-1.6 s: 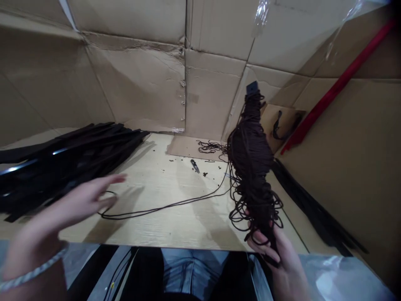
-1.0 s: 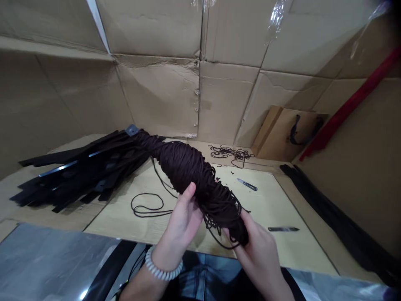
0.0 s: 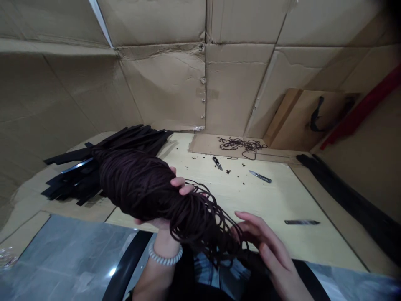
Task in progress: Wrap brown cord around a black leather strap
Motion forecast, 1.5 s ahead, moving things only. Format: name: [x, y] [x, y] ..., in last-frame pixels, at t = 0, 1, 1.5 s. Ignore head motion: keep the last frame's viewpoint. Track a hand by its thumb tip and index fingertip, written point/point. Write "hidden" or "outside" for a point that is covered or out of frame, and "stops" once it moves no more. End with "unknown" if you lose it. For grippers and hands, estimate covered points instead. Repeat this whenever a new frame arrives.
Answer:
bundle of brown cord: [154, 194] [161, 187] [148, 185]
left hand: [136, 216]/[169, 171] [144, 213]/[177, 170] [127, 210]/[164, 169]
right hand: [256, 238]/[238, 217] [225, 229]/[211, 225] [238, 235]/[229, 236]

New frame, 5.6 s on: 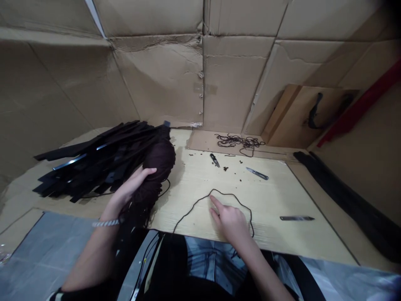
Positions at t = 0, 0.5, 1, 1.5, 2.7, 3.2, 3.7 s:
bundle of brown cord: [154, 171] [175, 157] stops
loose strand of brown cord: [226, 194] [223, 198] [218, 198] [217, 198] [217, 197] [221, 195] [221, 193]
cord-wrapped black strap: hidden hidden hidden hidden [155, 173] [145, 179] [150, 178]
left hand: [157, 170]/[156, 166] [178, 158]/[174, 149] [140, 156]/[132, 151] [124, 156]/[118, 157] [39, 188]/[56, 191] [170, 78]/[183, 106] [179, 129]/[171, 130]
right hand: [213, 211]/[211, 198] [215, 211]/[212, 202] [216, 212]/[213, 204] [216, 210]/[213, 205] stops

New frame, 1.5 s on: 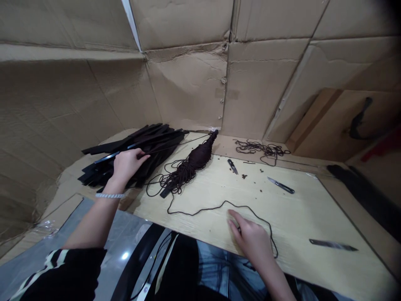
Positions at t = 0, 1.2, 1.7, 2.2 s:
left hand: [149, 155]/[144, 155] [88, 177]/[98, 181] [200, 85]/[208, 111] [202, 133]/[194, 133]

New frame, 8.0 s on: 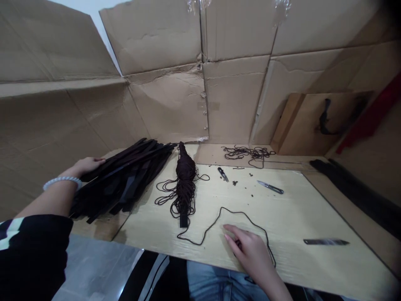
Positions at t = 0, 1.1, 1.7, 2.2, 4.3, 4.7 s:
loose strand of brown cord: [232, 212] [227, 233] [257, 248] [255, 242] [205, 214] [202, 219]
left hand: [108, 156]/[103, 162] [229, 209]/[244, 203] [280, 254]/[275, 240] [236, 243]/[242, 254] [186, 214]/[194, 216] [185, 214]/[192, 216]
right hand: [230, 234]/[223, 229] [228, 203]/[217, 203] [268, 206]/[254, 200] [331, 208]/[317, 206] unknown

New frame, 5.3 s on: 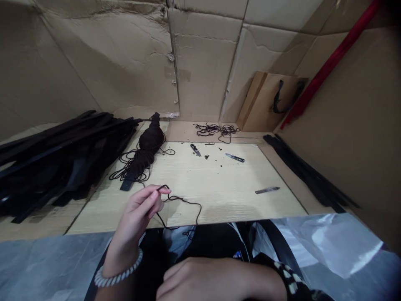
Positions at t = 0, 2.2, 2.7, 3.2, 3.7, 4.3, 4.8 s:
loose strand of brown cord: [175, 197] [183, 198] [180, 196] [177, 197] [178, 197] [216, 204] [205, 211]
black leather strap: hidden [304, 167] [303, 168] [324, 157] [224, 180] [197, 186] [210, 184]
left hand: [158, 190]/[168, 192] [174, 192]/[178, 194] [168, 193]/[173, 194] [167, 196]/[171, 198] [168, 151]/[171, 162] [217, 206]/[205, 220] [204, 216]/[209, 228]
right hand: outside [313, 172]/[318, 173] [309, 172]/[319, 176] [322, 168]/[329, 168] [233, 206]/[222, 191] [217, 196]/[192, 199] [217, 198]/[196, 191]

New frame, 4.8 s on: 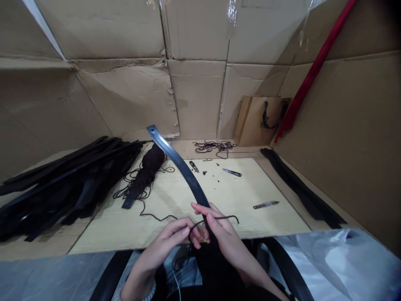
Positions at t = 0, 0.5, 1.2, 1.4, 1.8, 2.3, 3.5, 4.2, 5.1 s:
loose strand of brown cord: [195, 226] [203, 244] [204, 253] [205, 251] [204, 253] [198, 251] [176, 236] [175, 235] [182, 240]
black leather strap: [202, 199] [197, 210] [203, 214] [205, 213] [205, 214] [206, 216] [206, 216] [207, 222] [209, 230]
left hand: [193, 230]/[200, 243] [207, 253]/[210, 250] [199, 260]/[200, 264] [204, 260]/[203, 264] [195, 256]/[192, 261] [182, 249]/[179, 256] [213, 268]/[210, 261] [209, 257]/[206, 240] [201, 264]/[207, 264]
right hand: [205, 212]/[189, 206] [204, 241]/[205, 208] [210, 250]/[207, 214] [213, 244]/[205, 214] [214, 247]/[204, 217] [218, 246]/[202, 223] [216, 248]/[204, 227] [209, 252]/[206, 231] [210, 258]/[203, 242]

